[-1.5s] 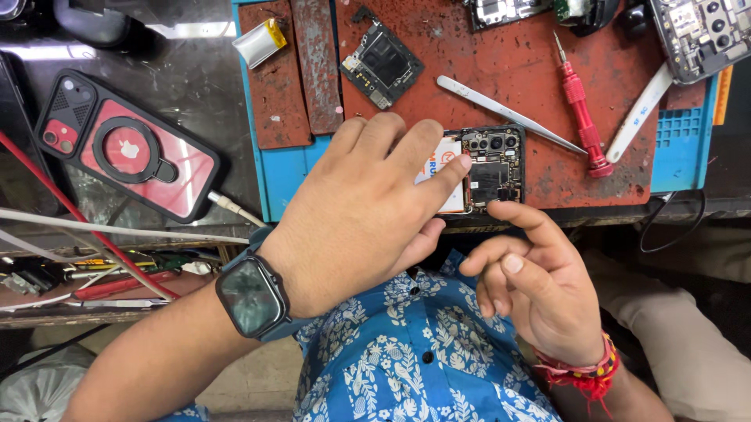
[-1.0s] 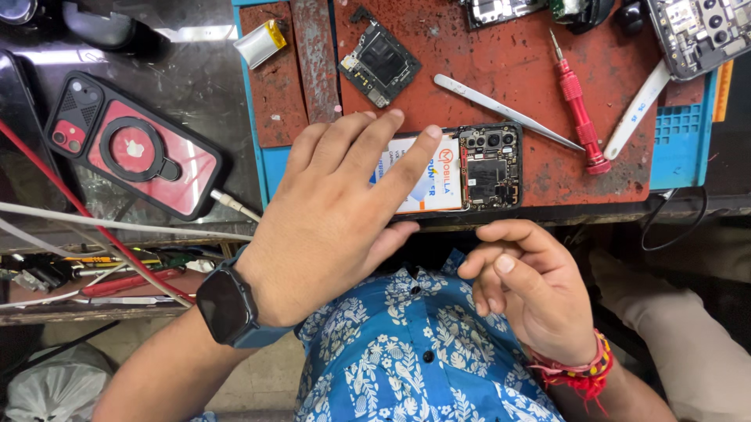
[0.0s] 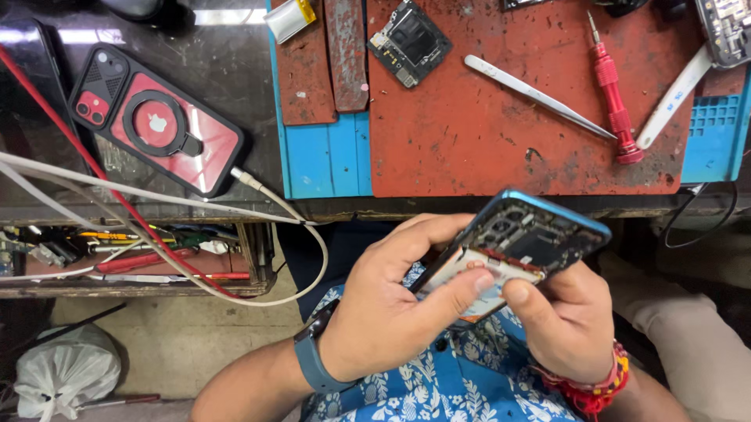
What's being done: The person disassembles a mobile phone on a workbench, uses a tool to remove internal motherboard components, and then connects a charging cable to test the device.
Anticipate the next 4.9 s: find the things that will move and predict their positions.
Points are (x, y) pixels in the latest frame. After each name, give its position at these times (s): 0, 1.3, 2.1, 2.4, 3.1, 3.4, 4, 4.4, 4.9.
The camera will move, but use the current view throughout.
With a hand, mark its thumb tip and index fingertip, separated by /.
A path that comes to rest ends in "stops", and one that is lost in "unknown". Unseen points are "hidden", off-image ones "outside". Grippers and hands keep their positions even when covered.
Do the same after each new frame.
opened blue smartphone with exposed battery: (505, 260) (503, 283) (487, 275) (481, 278) (475, 278) (471, 278) (475, 283) (472, 278) (470, 268)
left hand: (479, 282)/(477, 225) (488, 307)/(481, 275) (472, 291)/(459, 265) (479, 298)/(469, 268) (474, 291)/(472, 269) (472, 288)/(466, 270) (475, 295)/(467, 274) (474, 290)/(460, 274) (466, 288)/(468, 259)
right hand: (516, 288)/(502, 254) (507, 301)/(499, 274) (506, 297)/(495, 270) (503, 285)/(491, 272) (491, 282)/(482, 273) (489, 281)/(479, 274) (487, 292)/(476, 275) (486, 288)/(477, 278) (479, 274)/(475, 256)

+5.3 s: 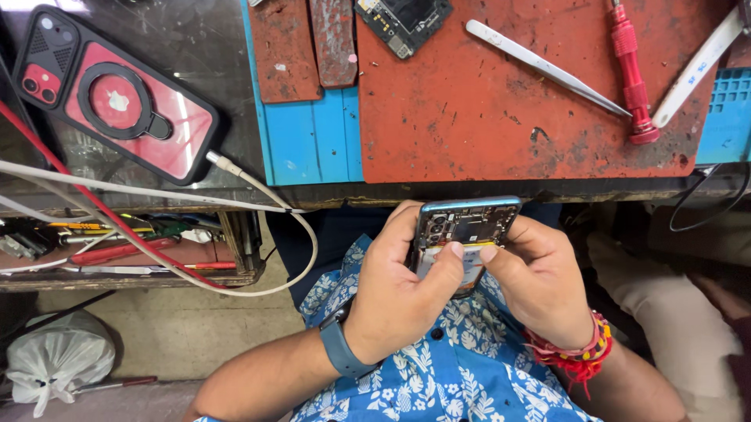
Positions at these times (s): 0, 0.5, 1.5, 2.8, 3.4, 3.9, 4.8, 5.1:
opened blue smartphone with exposed battery: (462, 244) (460, 244) (471, 247) (491, 264) (487, 261) (488, 260) (383, 216) (376, 144)
left hand: (457, 248)/(460, 225) (456, 249)/(457, 225) (452, 267)/(451, 216) (458, 280)/(462, 252) (454, 276)/(454, 252) (456, 273)/(459, 249) (338, 215)/(336, 196) (331, 158)/(311, 120)
right hand: (486, 248)/(470, 232) (484, 246)/(467, 235) (501, 247)/(482, 220) (516, 277)/(515, 251) (509, 280)/(508, 250) (508, 284)/(513, 252) (497, 244)/(473, 220) (412, 222)/(402, 189)

